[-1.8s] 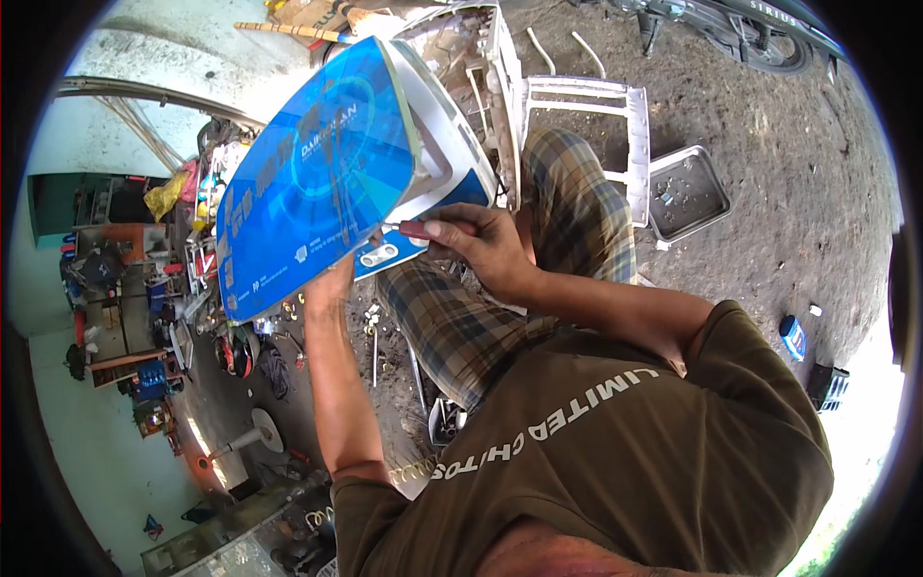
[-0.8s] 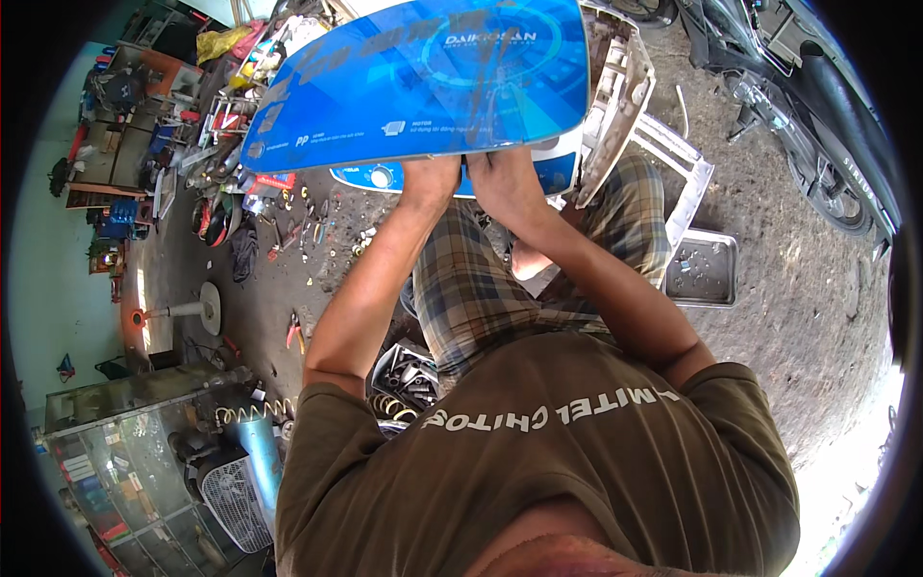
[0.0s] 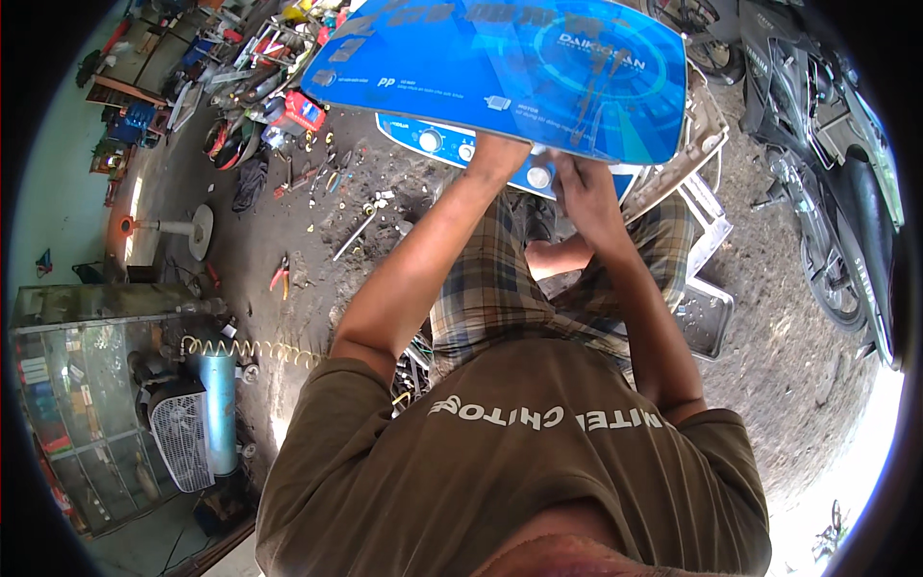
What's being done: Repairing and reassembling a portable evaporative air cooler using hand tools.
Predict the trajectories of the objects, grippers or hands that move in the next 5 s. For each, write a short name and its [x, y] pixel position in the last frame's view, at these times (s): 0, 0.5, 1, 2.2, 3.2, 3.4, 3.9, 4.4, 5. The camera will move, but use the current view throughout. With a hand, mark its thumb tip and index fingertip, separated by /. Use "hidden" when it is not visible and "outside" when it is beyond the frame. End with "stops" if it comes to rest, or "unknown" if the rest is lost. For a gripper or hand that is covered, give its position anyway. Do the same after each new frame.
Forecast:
blue and white air cooler: [519, 98] [531, 88] [530, 91] [528, 109] [529, 110] [532, 110] [522, 117] [528, 127] [525, 117]
red-handled screwdriver: hidden hidden hidden [545, 255] [575, 244] [582, 247] [567, 245] [580, 239] [545, 243]
left hand: [542, 114]/[537, 100] [557, 152]/[550, 140] [558, 164]/[553, 140] [529, 191]/[532, 162] [523, 192]/[536, 167] [529, 195]/[539, 169] [532, 166]/[527, 159] [547, 147]/[540, 150] [542, 150]/[535, 147]
right hand: [558, 151]/[550, 175] [587, 157]/[582, 157] [543, 177]/[542, 156] [546, 239]/[533, 226] [568, 228]/[574, 235] [573, 229]/[579, 237] [565, 226]/[567, 235] [576, 224]/[583, 234] [547, 230]/[538, 229]

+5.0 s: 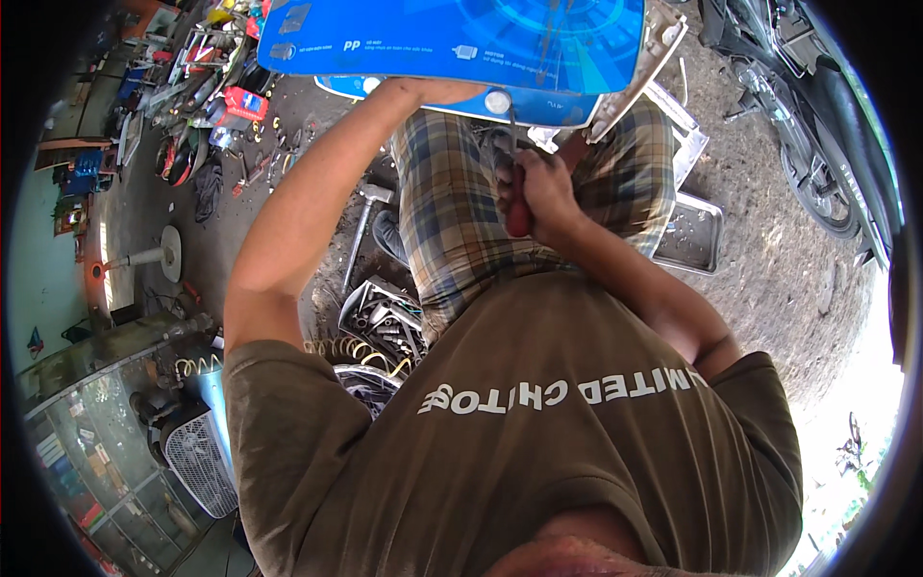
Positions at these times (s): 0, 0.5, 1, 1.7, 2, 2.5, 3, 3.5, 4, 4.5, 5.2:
blue and white air cooler: [469, 46] [478, 47] [452, 41] [479, 37] [466, 38] [481, 28] [489, 23] [485, 23] [494, 20] [500, 19] [501, 22]
red-handled screwdriver: [516, 170] [540, 184] [616, 151] [607, 148] [609, 160] [600, 163] [611, 163] [608, 165] [610, 166] [611, 166] [603, 166]
left hand: [493, 75]/[486, 75] [492, 88]/[479, 63] [444, 68]/[448, 45] [524, 86]/[517, 72] [540, 90]/[544, 67] [581, 96]/[563, 82] [584, 88]/[559, 71] [584, 115]/[559, 78] [580, 122]/[578, 96] [582, 121]/[584, 94] [588, 142]/[579, 92]
right hand: [515, 156]/[506, 157] [536, 166]/[522, 164] [615, 158]/[609, 130] [606, 163]/[608, 134] [607, 156]/[603, 131] [598, 176]/[595, 144] [611, 171]/[613, 143] [603, 176]/[607, 150] stops

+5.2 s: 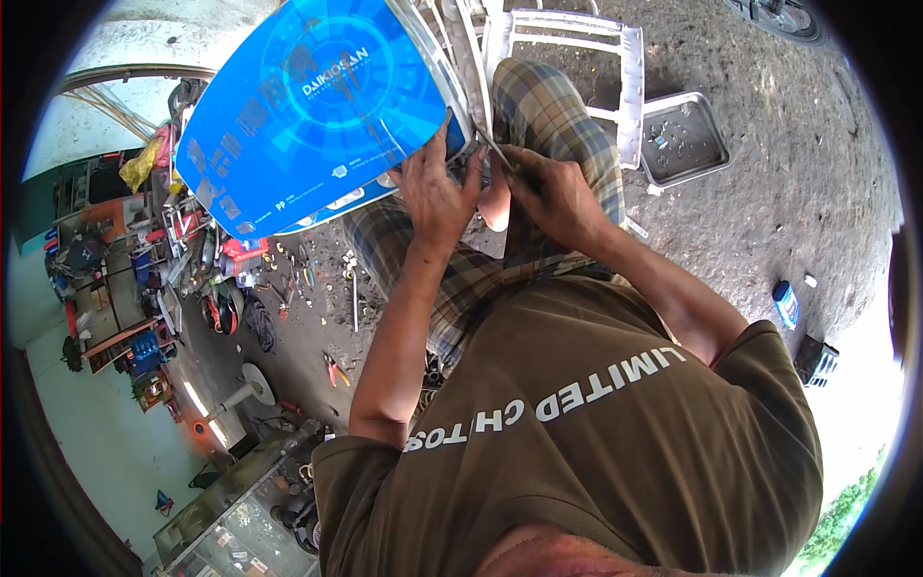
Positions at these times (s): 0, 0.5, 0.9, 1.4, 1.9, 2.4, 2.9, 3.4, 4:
blue and white air cooler: [332, 118] [330, 114] [331, 119] [329, 136] [332, 126] [296, 157] [279, 159] [292, 146] [308, 128]
red-handled screwdriver: [511, 167] [514, 163] [519, 164] [515, 150] [515, 150] [468, 108] [414, 23] [481, 118] [498, 122]
left hand: [486, 152]/[444, 114] [492, 146]/[436, 111] [480, 145]/[445, 111] [479, 152]/[444, 114] [480, 152]/[449, 116] [402, 194]/[390, 180] [279, 213]/[278, 215] [270, 210]/[274, 209] [268, 210]/[272, 206]
right hand: [511, 181]/[505, 150] [513, 178]/[506, 147] [516, 175]/[513, 143] [480, 141]/[477, 121] [472, 107]/[470, 108] [413, 38]/[432, 74] outside [416, 49]/[427, 72] [436, 76]/[461, 86]

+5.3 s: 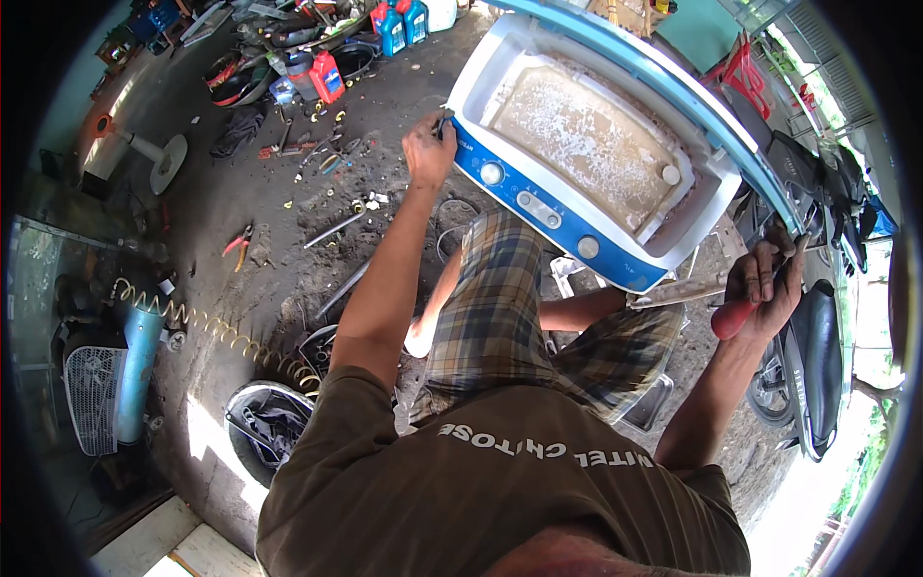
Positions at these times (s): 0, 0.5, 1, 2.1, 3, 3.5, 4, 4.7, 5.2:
blue and white air cooler: [598, 147] [599, 148] [598, 154] [608, 170] [599, 166] [618, 166] [572, 159] [588, 153] [613, 152]
red-handled screwdriver: [761, 286] [757, 289] [747, 298] [747, 308] [738, 312] [674, 307] [672, 343] [652, 304] [663, 307]
left hand: [447, 122]/[445, 114] [447, 124]/[442, 112] [452, 121]/[444, 109] [564, 260]/[600, 210] [562, 243]/[604, 206] [412, 174]/[412, 170] [416, 106]/[429, 107] [444, 134]/[473, 132] [449, 124]/[471, 114]
right hand: [803, 248]/[786, 240] [798, 251]/[779, 244] [790, 258]/[771, 256] [782, 255]/[768, 269] [771, 256]/[757, 275] [669, 269]/[659, 283] [691, 306]/[680, 304] [686, 264]/[656, 263] [663, 267]/[672, 248]

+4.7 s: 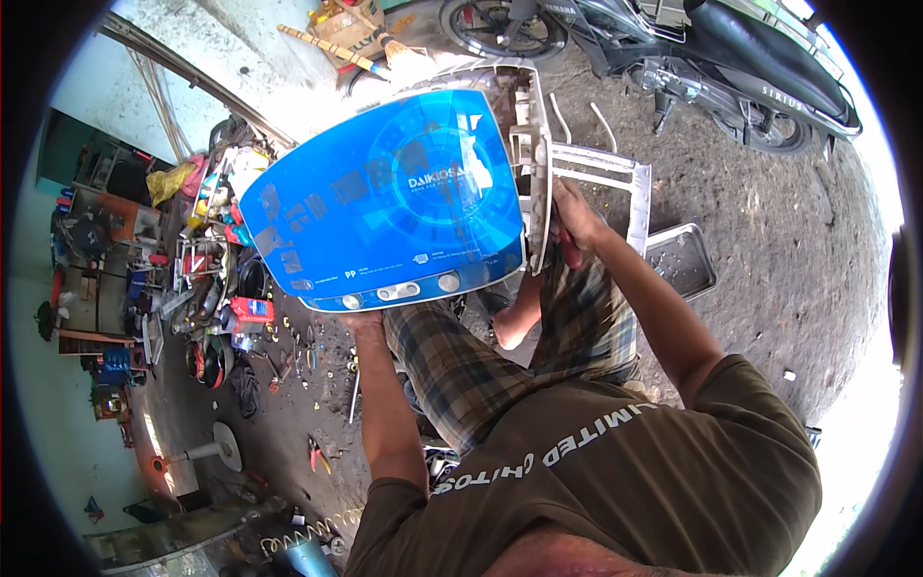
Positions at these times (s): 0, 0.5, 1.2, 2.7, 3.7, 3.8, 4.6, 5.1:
blue and white air cooler: [397, 199] [396, 187] [400, 168] [364, 263] [363, 259] [361, 263] [369, 277] [373, 294]
red-handled screwdriver: [562, 234] [561, 236] [570, 117] [294, 205] [290, 318] [288, 323] [367, 272] [387, 356]
left hand: [325, 291]/[341, 265] [309, 298]/[319, 266] [264, 282]/[290, 242] [344, 360]/[355, 335] [299, 344]/[273, 344] [303, 347]/[277, 345] [310, 353]/[281, 342] [301, 357]/[277, 350]
right hand: [547, 173]/[532, 199] [509, 223]/[520, 181] [490, 58]/[481, 40] [262, 229]/[285, 219] [268, 338]/[274, 325] [267, 340]/[274, 329] [353, 237]/[354, 243] [380, 357]/[383, 357]

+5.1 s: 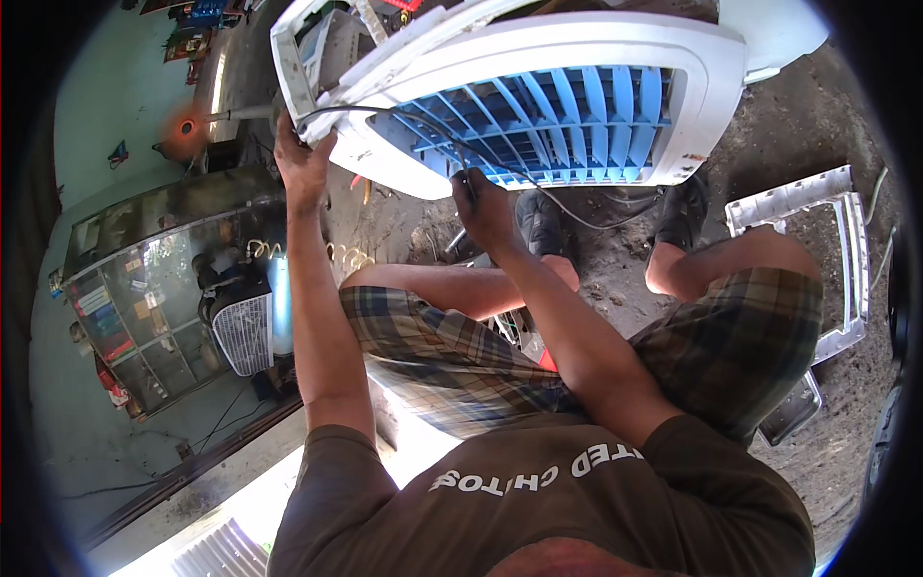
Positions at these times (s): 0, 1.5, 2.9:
blue and white air cooler: [519, 87] [510, 110] [510, 121]
red-handled screwdriver: [467, 185] [437, 181] [423, 164]
left hand: [334, 130]/[306, 103] [317, 142]/[287, 112] [342, 73]/[325, 56]
right hand: [456, 180]/[462, 180] [424, 180]/[430, 191] [410, 162]/[419, 173]

